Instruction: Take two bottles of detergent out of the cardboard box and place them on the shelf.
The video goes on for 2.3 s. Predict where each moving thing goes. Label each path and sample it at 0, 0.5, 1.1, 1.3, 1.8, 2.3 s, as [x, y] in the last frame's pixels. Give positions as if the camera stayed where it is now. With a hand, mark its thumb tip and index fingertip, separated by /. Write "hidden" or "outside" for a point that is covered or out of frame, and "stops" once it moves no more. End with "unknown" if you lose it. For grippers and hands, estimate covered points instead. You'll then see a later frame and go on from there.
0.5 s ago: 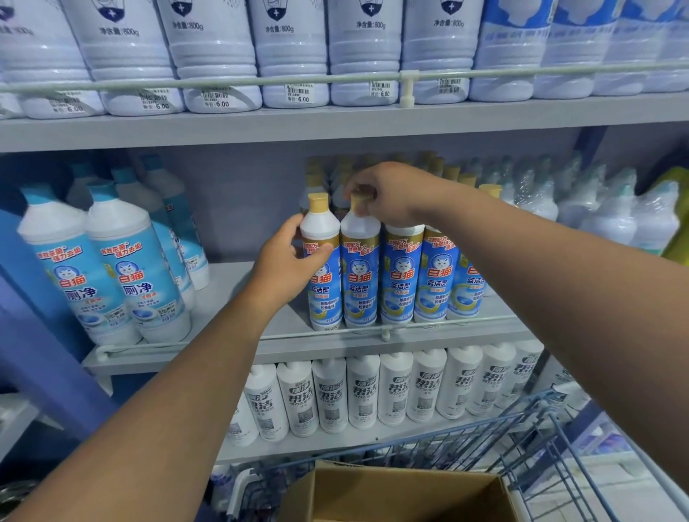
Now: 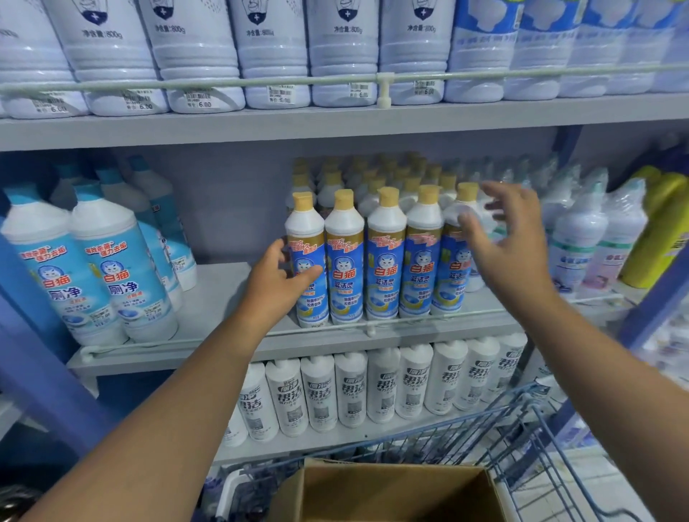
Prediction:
left hand: [318, 265]/[298, 240] [320, 294]/[302, 275] [315, 291]/[300, 277] [320, 288]/[287, 268] [327, 204]/[304, 185] [319, 232]/[303, 218]
right hand: [464, 215]/[480, 189] [442, 289]/[454, 267] [442, 291]/[451, 269] [440, 293]/[452, 269] [348, 194]/[359, 176] [334, 199]/[345, 193]

